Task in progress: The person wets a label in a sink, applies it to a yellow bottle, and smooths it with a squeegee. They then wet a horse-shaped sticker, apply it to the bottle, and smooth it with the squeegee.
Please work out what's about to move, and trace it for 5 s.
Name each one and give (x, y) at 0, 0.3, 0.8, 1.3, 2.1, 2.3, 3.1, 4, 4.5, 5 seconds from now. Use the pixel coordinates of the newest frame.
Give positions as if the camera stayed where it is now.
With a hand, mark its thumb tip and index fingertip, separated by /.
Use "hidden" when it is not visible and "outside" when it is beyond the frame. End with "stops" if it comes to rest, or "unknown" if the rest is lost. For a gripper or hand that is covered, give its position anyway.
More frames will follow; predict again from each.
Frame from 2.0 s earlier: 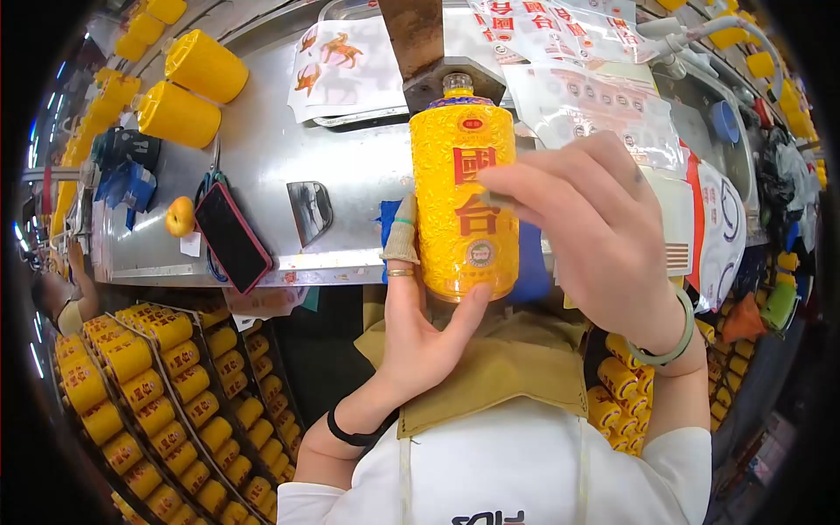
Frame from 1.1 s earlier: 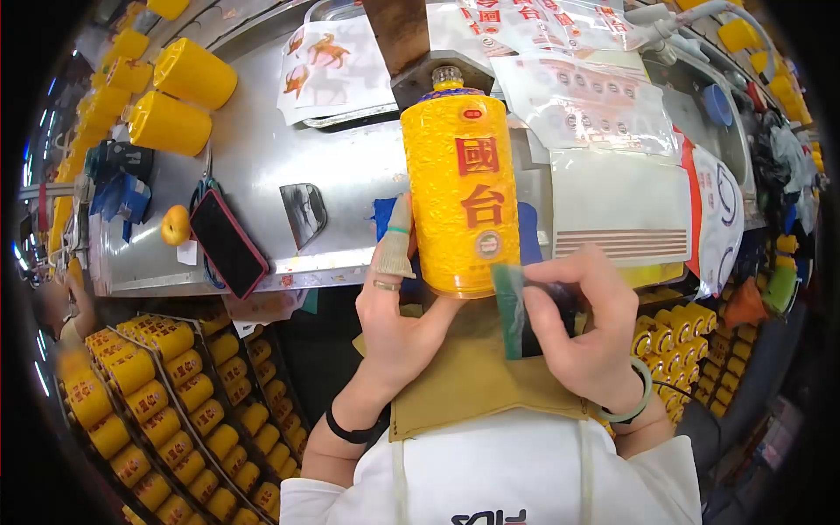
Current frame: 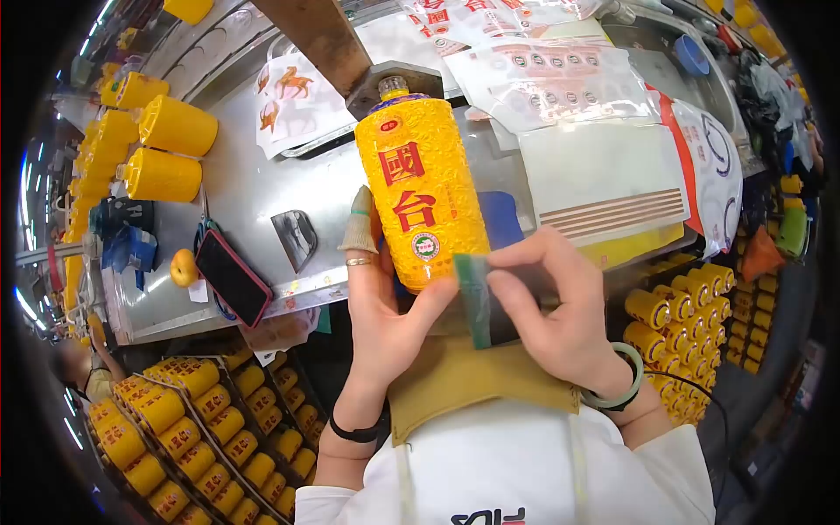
green and black squeegee: (488, 301) (516, 283) (470, 306) (535, 268) (438, 291) (417, 208) (384, 178) (538, 264) (537, 261) (560, 280)
left hand: (455, 278)/(364, 192) (452, 282)/(371, 204) (447, 276)/(373, 210) (460, 264)/(379, 182) (447, 271)/(364, 203) (445, 270)/(366, 202) (451, 269)/(357, 203) (429, 285)/(407, 266) (424, 280)/(433, 270) (454, 278)/(471, 262)
right hand: (499, 274)/(503, 261) (521, 264)/(524, 256) (474, 280)/(478, 269) (544, 241)/(542, 226) (463, 316)/(429, 315) (455, 225)/(424, 209) (426, 172)/(394, 157) (551, 241)/(547, 223) (557, 234)/(553, 213) (583, 255)/(577, 236)

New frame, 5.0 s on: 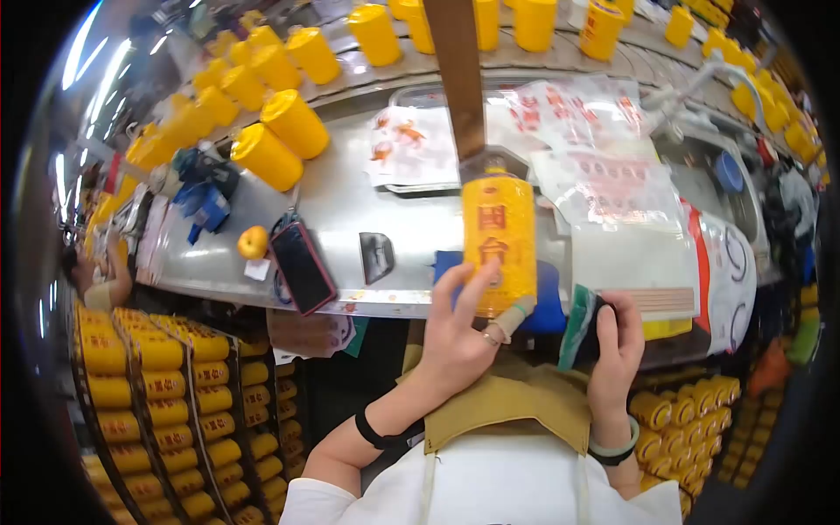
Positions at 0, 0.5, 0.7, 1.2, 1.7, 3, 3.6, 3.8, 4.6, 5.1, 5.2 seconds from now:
yellow bottle with red characters: (499, 240) (497, 232) (497, 231) (495, 233) (498, 232) (503, 239) (496, 244) (494, 247) (489, 261) (495, 260) (496, 257)
green and black squeegee: (583, 328) (622, 352) (627, 362) (632, 369) (637, 376) (508, 329) (532, 321) (567, 306) (511, 227) (491, 169) (504, 164)
left hand: (506, 312)/(524, 298) (505, 318)/(522, 303) (501, 321)/(523, 307) (503, 321)/(510, 305) (499, 326)/(513, 309) (502, 309)/(462, 244) (503, 308)/(460, 243) (500, 309)/(457, 243) (485, 312)/(456, 250) (494, 313)/(452, 245) (496, 311)/(448, 241)
right hand: (603, 312)/(600, 297) (645, 339)/(640, 326) (650, 351)/(645, 336) (657, 358)/(651, 342) (661, 364)/(656, 342) (530, 355)/(512, 340) (539, 327)/(543, 300) (572, 297)/(576, 274) (534, 236)/(531, 216) (512, 196)/(497, 174) (518, 195)/(504, 175)

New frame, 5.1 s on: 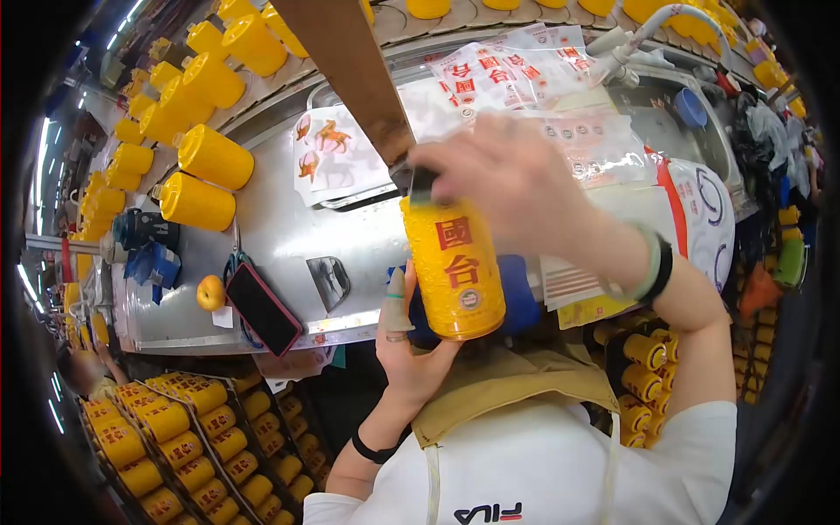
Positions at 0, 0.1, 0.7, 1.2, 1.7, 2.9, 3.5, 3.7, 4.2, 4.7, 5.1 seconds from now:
yellow bottle with red characters: (453, 259) (453, 257) (452, 256) (472, 297) (461, 261) (448, 256) stops
green and black squeegee: (423, 188) (437, 180) (545, 130) (598, 165) (541, 234) (499, 318) hidden hidden hidden hidden hidden
small blue plastic bowl: (690, 109) (690, 109) (690, 109) (690, 109) (690, 109) (690, 109) (690, 109) (688, 105) (697, 119) (683, 145) (667, 125)
left hand: (463, 325)/(400, 271) (464, 325)/(394, 271) (444, 299)/(409, 238) (437, 272)/(483, 246) (424, 237)/(455, 231) (381, 179)/(387, 160) (379, 185)/(395, 161) (390, 183)/(401, 166) (394, 185)/(407, 148) (387, 180)/(400, 157) (397, 172)/(400, 155)
right hand: (454, 214)/(431, 194) (462, 210)/(440, 193) (562, 136)/(569, 95) (564, 150)/(556, 145) (523, 250)/(515, 213) (458, 330)/(472, 251) (670, 116)/(674, 111) (687, 118)/(695, 106) (703, 128)/(704, 122) (693, 144)/(683, 136) (677, 142)/(676, 135)

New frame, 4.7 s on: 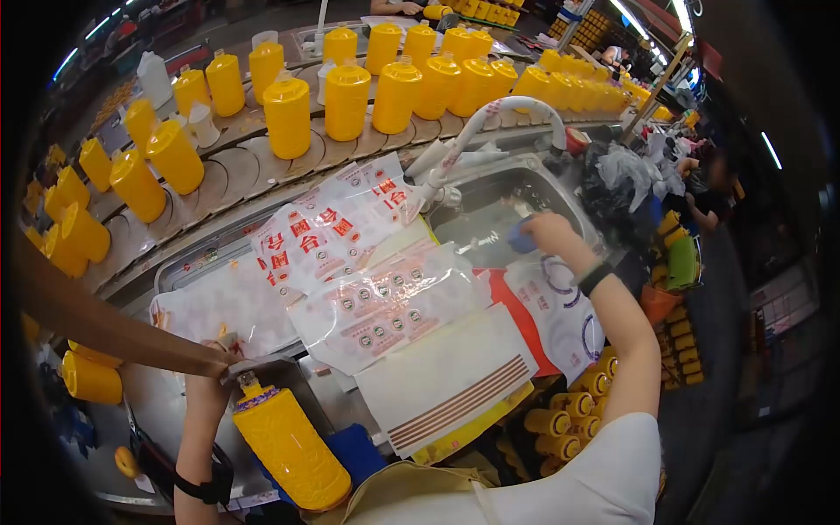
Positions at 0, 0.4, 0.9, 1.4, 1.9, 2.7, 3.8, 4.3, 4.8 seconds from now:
green and black squeegee: hidden hidden hidden hidden hidden (359, 489) (323, 429) (331, 430) (330, 430)
small blue plastic bowl: (524, 236) (503, 223) (447, 225) (251, 296) (268, 266) (494, 242) stops
horse-shaped sticker: (224, 333) (224, 333) (224, 333) (224, 333) (224, 333) (219, 361) (299, 422) (309, 431) (308, 432)
left hand: (230, 368)/(234, 348) (234, 363)/(232, 348) (237, 369)/(232, 345) (226, 370)/(220, 365) (234, 382)/(226, 372) (212, 392)/(203, 375) (270, 453)/(231, 409) (277, 461)/(235, 410) (275, 460)/(236, 410)
right hand: (534, 234)/(522, 229) (515, 239)/(514, 232) (475, 252)/(472, 244) (295, 303)/(280, 303) (294, 316)/(292, 312) (346, 502)/(310, 447) (287, 440)/(288, 388) (294, 436)/(290, 383) (294, 437)/(290, 384)

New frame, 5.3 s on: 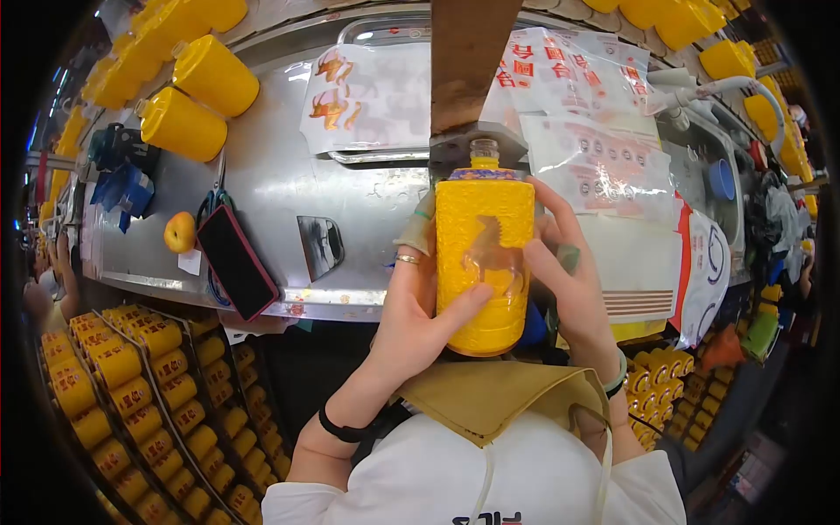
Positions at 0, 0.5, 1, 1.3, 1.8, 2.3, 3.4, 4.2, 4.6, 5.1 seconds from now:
green and black squeegee: (563, 259) (562, 258) (561, 257) (560, 257) (554, 252) (486, 245) (560, 244) (558, 244) (564, 211) (601, 193)
horse-shaped sticker: (493, 256) (493, 255) (493, 256) (494, 255) (496, 256) (498, 264) (499, 255) (497, 255) (497, 257) (511, 255)
left hand: (488, 286)/(444, 196) (490, 286)/(448, 198) (490, 286)/(446, 197) (490, 287)/(446, 199) (491, 288)/(447, 196) (490, 287)/(445, 202) (487, 251)/(450, 183) (485, 250)/(443, 179) (441, 231)/(449, 185) (497, 384)/(449, 232)

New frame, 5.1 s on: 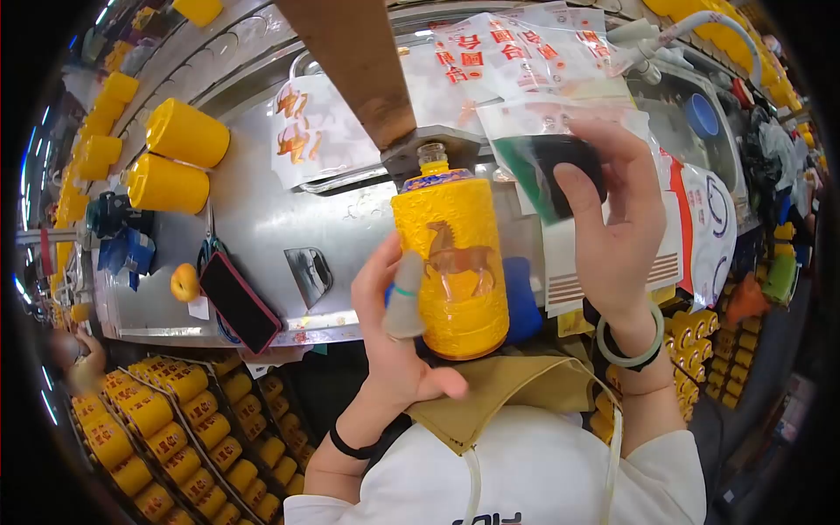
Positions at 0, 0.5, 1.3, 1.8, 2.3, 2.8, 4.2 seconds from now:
green and black squeegee: (547, 173) (532, 250) (546, 241) (440, 251) (455, 165) (497, 181) (587, 260)
horse-shaped sticker: (459, 259) (456, 262) (455, 257) (473, 269) (473, 252) (469, 255) (440, 261)
left hand: (475, 388)/(404, 244) (495, 338)/(421, 244) (467, 319)/(488, 265) (479, 327)/(409, 253) (482, 332)/(395, 249) (479, 335)/(385, 251) (473, 324)/(416, 246)
right hand: (557, 175)/(563, 139) (545, 238)/(539, 211) (561, 219)/(548, 195) (472, 229)/(440, 188) (478, 210)/(455, 179) (513, 213)/(498, 188) (557, 257)/(558, 237)

